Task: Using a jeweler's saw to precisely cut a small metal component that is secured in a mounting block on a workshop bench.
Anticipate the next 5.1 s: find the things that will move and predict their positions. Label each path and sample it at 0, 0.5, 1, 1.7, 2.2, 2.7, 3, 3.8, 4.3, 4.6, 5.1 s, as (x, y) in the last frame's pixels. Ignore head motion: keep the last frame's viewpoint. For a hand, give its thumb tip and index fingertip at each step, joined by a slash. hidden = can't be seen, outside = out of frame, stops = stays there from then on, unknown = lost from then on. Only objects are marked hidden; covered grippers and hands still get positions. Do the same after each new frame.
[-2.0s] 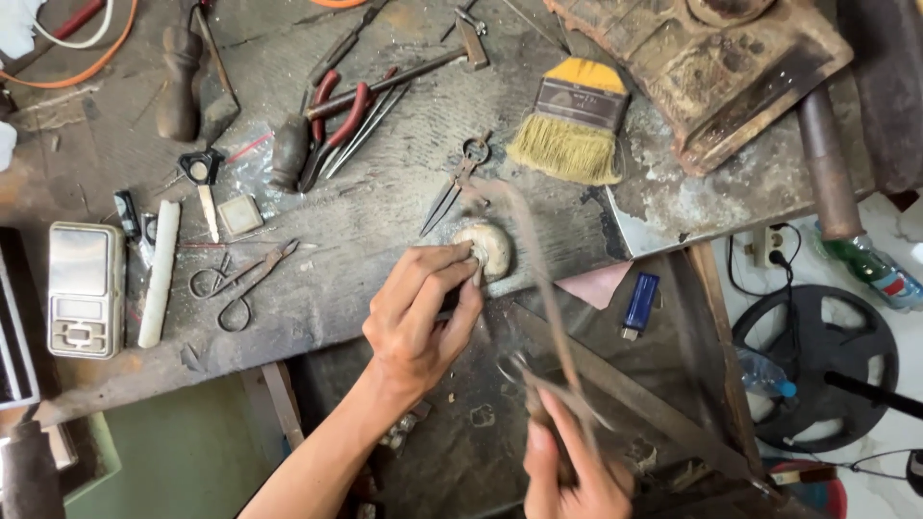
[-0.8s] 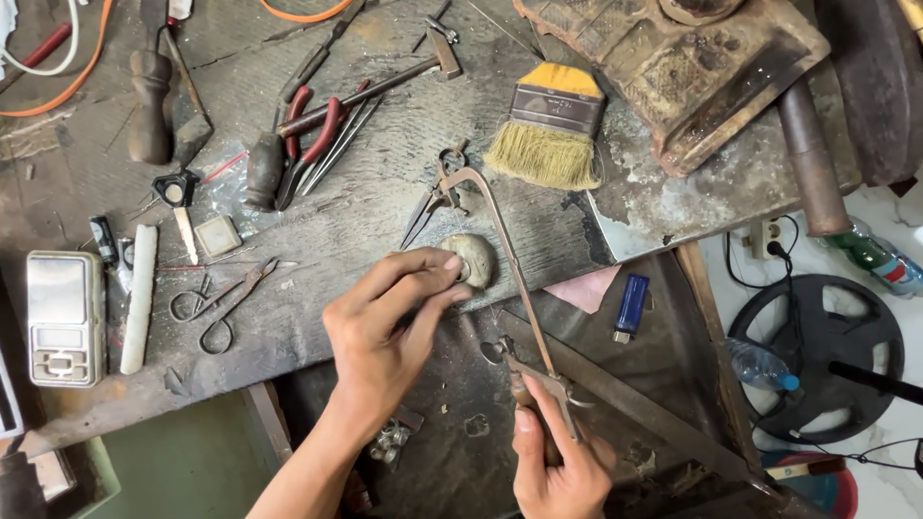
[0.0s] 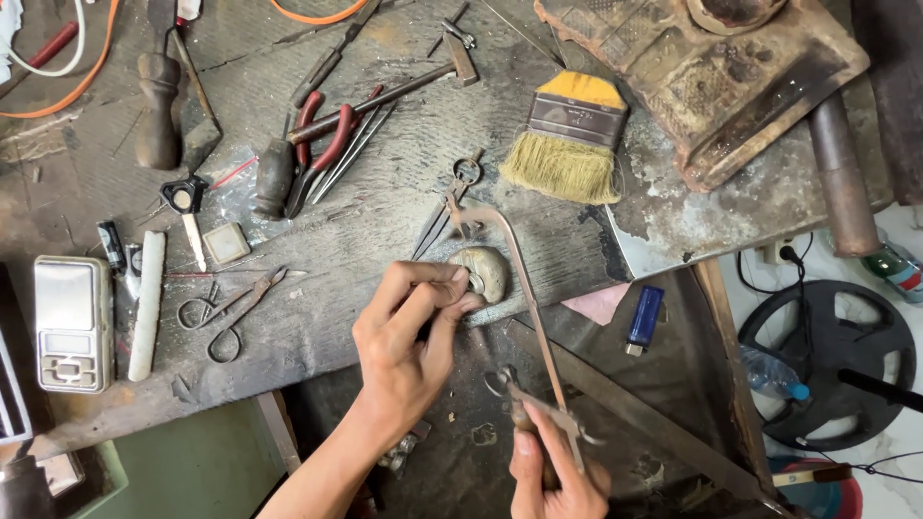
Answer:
jeweler's saw with wooden handle: (539, 329) (535, 320) (536, 301) (627, 317) (635, 308) (538, 315) (540, 310) (555, 328) (545, 316) (552, 333) (544, 309)
left hand: (470, 290)/(457, 301) (468, 286)/(460, 300) (469, 288)/(457, 300) (469, 295)/(463, 286) (460, 298)/(445, 277) (467, 288)/(459, 297) (462, 287)/(455, 304) (469, 286)/(456, 304) (472, 289)/(461, 302) (471, 291)/(476, 284) (470, 285)/(464, 291)
right hand: (531, 431)/(527, 405) (527, 431)/(522, 403) (524, 419)/(528, 389) (574, 428)/(576, 408) (579, 421)/(585, 394) (525, 423)/(528, 395) (525, 419)/(527, 389) (550, 454)/(548, 420) (534, 442)/(533, 404) (547, 448)/(543, 415) (539, 439)/(538, 394)

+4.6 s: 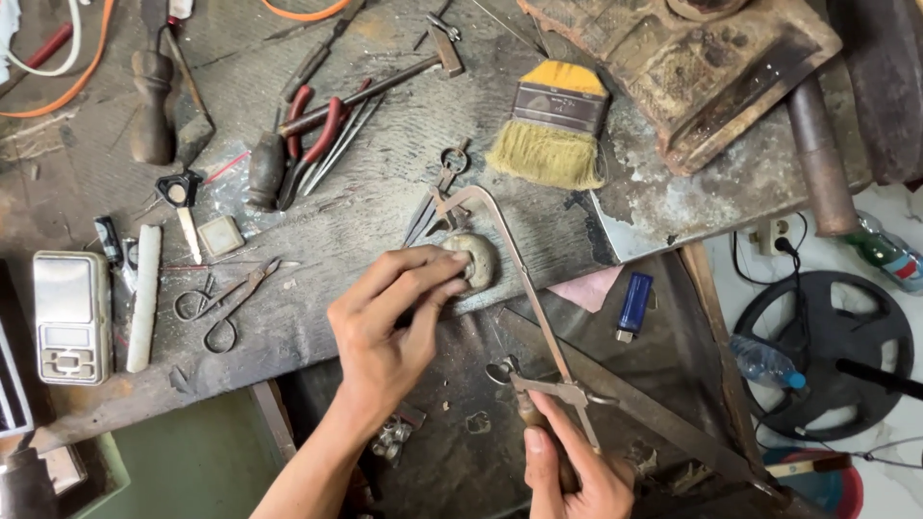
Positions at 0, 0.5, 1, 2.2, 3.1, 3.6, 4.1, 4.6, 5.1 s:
jeweler's saw with wooden handle: (541, 317) (532, 292) (523, 270) (627, 229) (530, 160) (514, 156) (517, 178) (490, 229) (439, 140)
small silver ring: (467, 270) hidden hidden (462, 276) (453, 324) (456, 323) (408, 329) (351, 319) (351, 319)
left hand: (458, 274)/(462, 266) (457, 268)/(451, 275) (453, 270)/(448, 280) (462, 286)/(457, 270) (441, 339)/(416, 300) (444, 332)/(417, 288) (399, 352)/(367, 296) (338, 388)/(312, 439) (339, 384)/(316, 352)
right hand: (537, 428)/(533, 397) (528, 418)/(526, 375) (517, 396)/(516, 356) (552, 382)/(571, 327) (467, 343)/(503, 272) (460, 342)/(498, 270) (544, 307)/(560, 268) (616, 255)/(644, 222) (563, 148)/(568, 105)

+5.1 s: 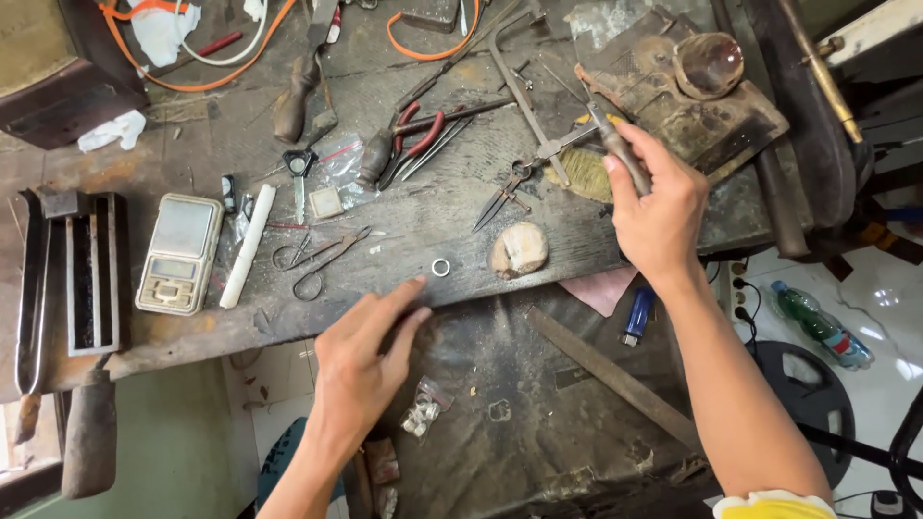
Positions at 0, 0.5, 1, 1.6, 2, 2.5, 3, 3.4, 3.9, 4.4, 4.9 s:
jeweler's saw with wooden handle: (541, 133) (531, 111) (531, 112) (531, 112) (531, 112) (520, 96) (606, 109) (601, 244) (534, 248) (534, 243) (534, 237)
small silver ring: (440, 267) (441, 266) (479, 264) (489, 264) (500, 250) (496, 233) (513, 237) (524, 240) hidden hidden hidden
left hand: (426, 315)/(421, 279) (429, 279)/(441, 266) (479, 266)/(478, 267) (495, 272)/(494, 268) (509, 261)/(491, 254) (500, 240)/(476, 218) (523, 244)/(512, 209) (532, 249)/(527, 232) (526, 242)/(524, 238) stops
right hand: (611, 159)/(620, 128) (586, 158)/(606, 110) (605, 193)/(624, 153) (572, 319)/(598, 342) (595, 322)/(579, 337) (574, 154)/(595, 122) (624, 202)/(618, 152) (572, 348)/(580, 304) (544, 323)/(547, 315) (541, 320)/(547, 306) (543, 313)/(547, 296)

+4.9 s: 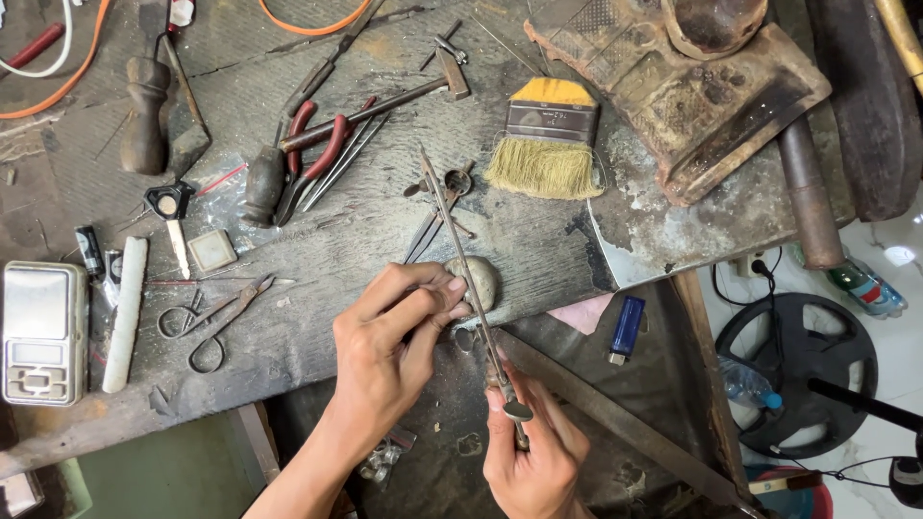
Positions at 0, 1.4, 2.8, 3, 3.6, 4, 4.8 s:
jeweler's saw with wooden handle: (475, 296) (474, 303) (478, 302) (473, 298) (476, 297) (477, 298) (697, 256)
right hand: (492, 393)/(499, 365) (493, 402)/(501, 377) (503, 400)/(511, 371) (498, 398)/(506, 369) (491, 398)/(499, 369) (494, 402)/(500, 380) (539, 382)/(584, 341)

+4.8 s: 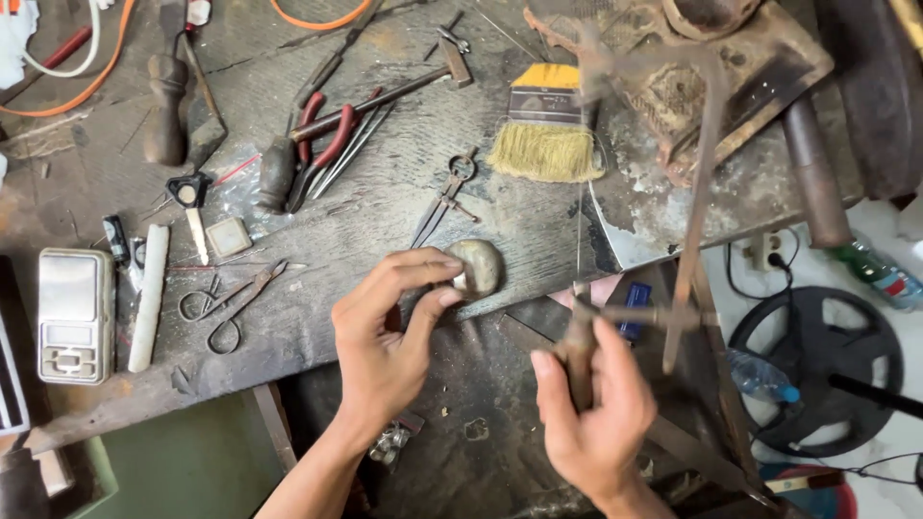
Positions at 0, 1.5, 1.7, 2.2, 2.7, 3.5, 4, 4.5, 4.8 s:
jeweler's saw with wooden handle: (695, 231) (668, 198) (569, 282) (525, 289) (521, 281) (521, 299) (522, 287) (533, 312) (532, 313)
right hand: (542, 360)/(586, 320) (543, 332)/(572, 269) (532, 398)/(554, 339) (535, 397)/(527, 372) (544, 396)/(535, 369) (544, 406)/(541, 381) (539, 399)/(539, 365) (561, 423)/(555, 398) (559, 419)/(554, 401)

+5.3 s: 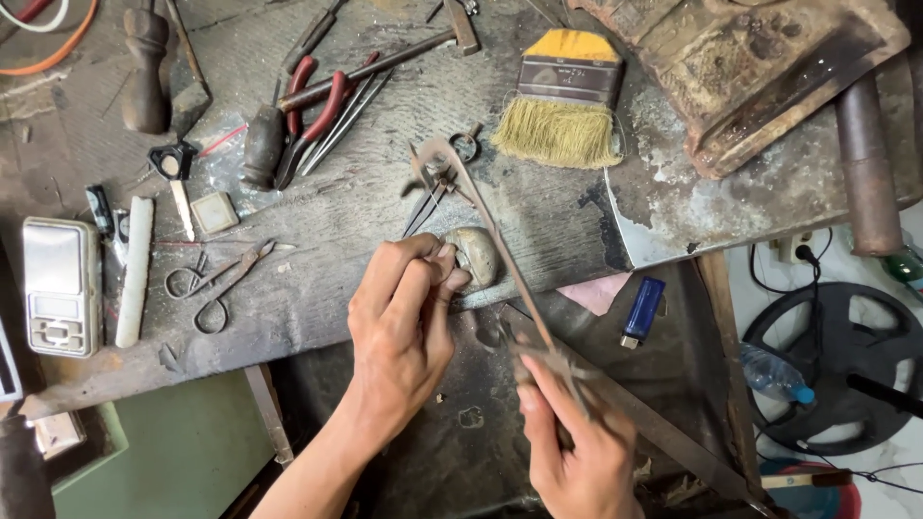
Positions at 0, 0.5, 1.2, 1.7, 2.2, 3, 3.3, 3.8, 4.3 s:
jeweler's saw with wooden handle: (515, 277) (527, 293) (518, 273) (525, 292) (532, 308) (578, 302) (562, 284) (473, 272) (464, 264)
left hand: (451, 265)/(442, 279) (450, 265)/(441, 280) (446, 264)/(440, 283) (449, 264)/(440, 285) (448, 265)/(442, 284) (450, 266)/(445, 275) (449, 269)/(448, 247) (449, 267)/(436, 285) (442, 263)/(433, 285)
right hand: (527, 393)/(531, 359) (544, 408)/(540, 380) (528, 396)/(530, 360) (539, 406)/(538, 377) (546, 415)/(539, 388) (557, 408)/(559, 384) (549, 402)/(569, 365) (510, 376)/(520, 341) (500, 360)/(510, 333)

